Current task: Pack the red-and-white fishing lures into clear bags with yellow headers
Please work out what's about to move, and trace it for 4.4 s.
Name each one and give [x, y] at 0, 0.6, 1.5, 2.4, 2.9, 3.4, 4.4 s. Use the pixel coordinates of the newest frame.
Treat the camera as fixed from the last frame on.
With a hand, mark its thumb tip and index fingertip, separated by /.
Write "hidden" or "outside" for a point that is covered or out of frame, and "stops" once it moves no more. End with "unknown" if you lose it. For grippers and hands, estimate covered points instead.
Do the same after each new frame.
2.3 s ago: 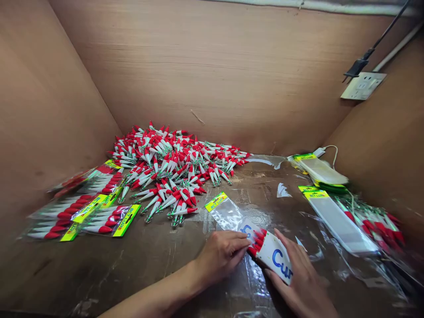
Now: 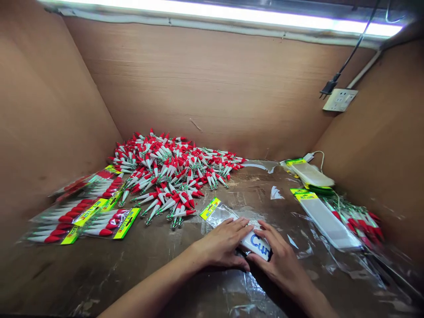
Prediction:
clear bag with yellow header: [221, 217] [228, 202] [219, 228] [224, 218] [214, 204] [257, 228] [273, 229]
white card sleeve with blue lettering: [255, 242] [239, 184] [223, 181] [268, 180] stops
bunch of red-and-white lures: hidden hidden [219, 231] [225, 220] [214, 200] [258, 225] [275, 225]
left hand: [249, 270]/[256, 227] [248, 213]/[252, 183] [210, 198]/[230, 191] [219, 194]/[229, 187] [221, 193]/[220, 192] [269, 223]/[263, 221] [283, 223]/[271, 222]
right hand: [256, 253]/[254, 234] [274, 209]/[280, 180] [233, 170]/[231, 165] [232, 214]/[234, 219] [267, 258]/[257, 230] [310, 239]/[302, 226] [288, 209]/[281, 206]

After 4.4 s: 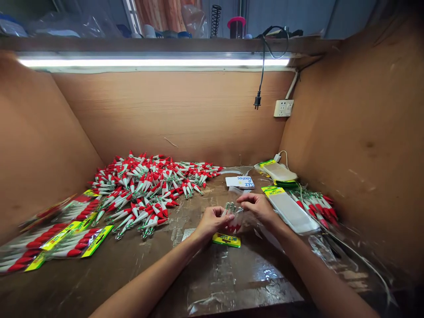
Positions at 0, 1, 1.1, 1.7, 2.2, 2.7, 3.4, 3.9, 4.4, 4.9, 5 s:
clear bag with yellow header: [230, 224] [207, 234] [208, 236] [208, 238] [209, 241] [208, 239] [209, 239] [210, 238] [205, 253] [202, 252] [200, 252]
bunch of red-and-white lures: [232, 220] [210, 227] [212, 230] [211, 231] [211, 232] [212, 230] [213, 229] [214, 228] [207, 244] [204, 245] [202, 244]
left hand: [235, 216]/[231, 219] [209, 220]/[205, 223] [209, 221]/[206, 224] [212, 227]/[209, 228] [211, 222]/[208, 225] [210, 222]/[210, 223] [213, 229]/[212, 228] [214, 229]/[212, 229] [208, 217]/[213, 222] [205, 216]/[210, 219] [204, 215]/[208, 219]
right hand: [243, 204]/[238, 202] [214, 203]/[214, 207] [213, 205]/[213, 209] [212, 208]/[212, 213] [213, 208]/[215, 213] [213, 207]/[216, 212] [214, 207]/[217, 212] [214, 206]/[218, 213] [211, 214]/[211, 214] [211, 210]/[213, 208] [211, 212]/[212, 212]

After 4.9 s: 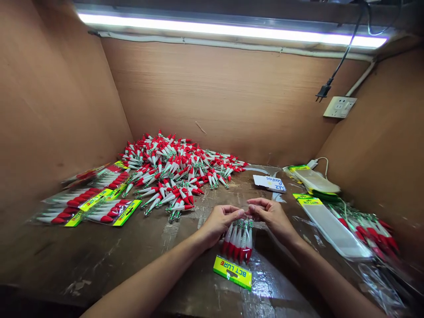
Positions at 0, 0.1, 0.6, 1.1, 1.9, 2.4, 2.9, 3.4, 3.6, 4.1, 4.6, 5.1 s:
clear bag with yellow header: [237, 249] [235, 248] [235, 242] [233, 243] [233, 247] [240, 256] [247, 246] [239, 246] [236, 244] [235, 249] [235, 250] [211, 266]
bunch of red-and-white lures: [238, 241] [236, 240] [238, 233] [236, 235] [235, 240] [241, 247] [247, 240] [239, 240] [236, 238] [235, 241] [234, 242] [210, 261]
left hand: [245, 211]/[246, 215] [243, 210]/[243, 214] [251, 231]/[245, 223] [247, 212]/[246, 215] [240, 210]/[247, 210] [246, 212]/[249, 208] [251, 211]/[249, 205] [241, 213]/[239, 219] [238, 213]/[239, 216] [238, 243]/[242, 219] [230, 260]/[237, 222] [209, 287]/[224, 229]
right hand: [249, 205]/[247, 203] [249, 207]/[247, 207] [250, 211]/[249, 213] [250, 212]/[248, 204] [240, 205]/[235, 206] [318, 206]/[303, 203] unknown

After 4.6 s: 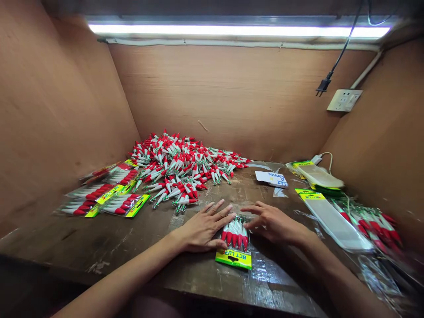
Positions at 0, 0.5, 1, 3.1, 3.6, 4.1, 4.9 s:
clear bag with yellow header: [235, 239] [213, 252] hidden hidden hidden hidden hidden
white card sleeve with blue lettering: [271, 178] [264, 177] [233, 194] [208, 222] [219, 215] [221, 216] [205, 229]
bunch of red-and-white lures: [235, 232] [212, 247] hidden hidden hidden hidden hidden
left hand: [230, 248]/[238, 214] [211, 270]/[224, 219] [131, 269]/[134, 233] unknown
right hand: [256, 230]/[247, 232] [267, 186]/[264, 174] [244, 190]/[245, 188] [228, 206]/[228, 205] [228, 218]/[230, 221] [220, 189]/[218, 191] [121, 194]/[115, 179]

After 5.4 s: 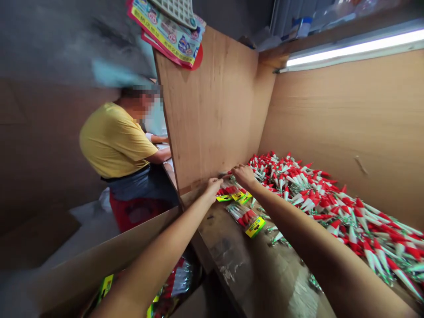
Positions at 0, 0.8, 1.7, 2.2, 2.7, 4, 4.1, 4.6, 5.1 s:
stack of bagged lures with yellow headers: [227, 188] outside outside outside stops
bag of lures with yellow header: [245, 218] [245, 218] [245, 218] [245, 218] [243, 213] [137, 288] [137, 288] [137, 288] hidden
bag of lures with yellow header: [243, 184] [243, 184] [243, 184] [240, 189] hidden [244, 178] [233, 183] [133, 239] hidden
left hand: [220, 174]/[220, 174] [119, 292]/[120, 287] unknown
right hand: [237, 172]/[236, 173] [151, 267]/[150, 263] [165, 275]/[168, 266] [242, 183]/[245, 182] unknown

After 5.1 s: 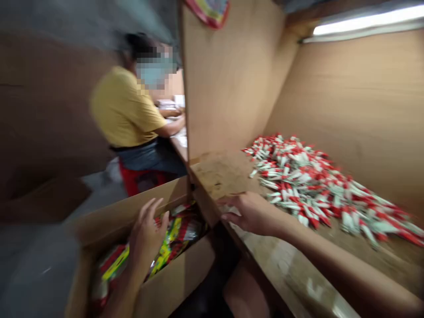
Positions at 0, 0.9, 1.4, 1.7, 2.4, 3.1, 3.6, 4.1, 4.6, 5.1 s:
white card sleeve with blue lettering: hidden outside [418, 289] [417, 287] [399, 288] [402, 294] [397, 292] [396, 294] [385, 285] [378, 279]
red-and-white fishing lure: hidden [423, 303] [410, 299] [409, 296] [417, 301] [417, 315] [412, 314] [409, 314] [400, 308] [402, 308]
red-and-white fishing lure: hidden hidden hidden outside [410, 294] [419, 307] [412, 308] [411, 305] [403, 300] [402, 299]
red-and-white fishing lure: hidden hidden hidden hidden hidden hidden hidden [358, 211] outside [398, 287]
left hand: [167, 215]/[163, 201] [395, 300]/outside [384, 295]/outside [381, 293]/outside [372, 294]/[414, 272] [380, 309]/[420, 276] [374, 308]/[416, 277] [372, 306]/[412, 279] [357, 288]/[381, 257] [364, 293]/[377, 254]
right hand: [228, 214]/[219, 202] [422, 249]/[406, 243] [377, 222]/[375, 206] outside [421, 302]/[403, 292] [398, 233]/[382, 228] [339, 199]/[333, 198] [356, 204]/[347, 202] outside [402, 295]/[388, 293]

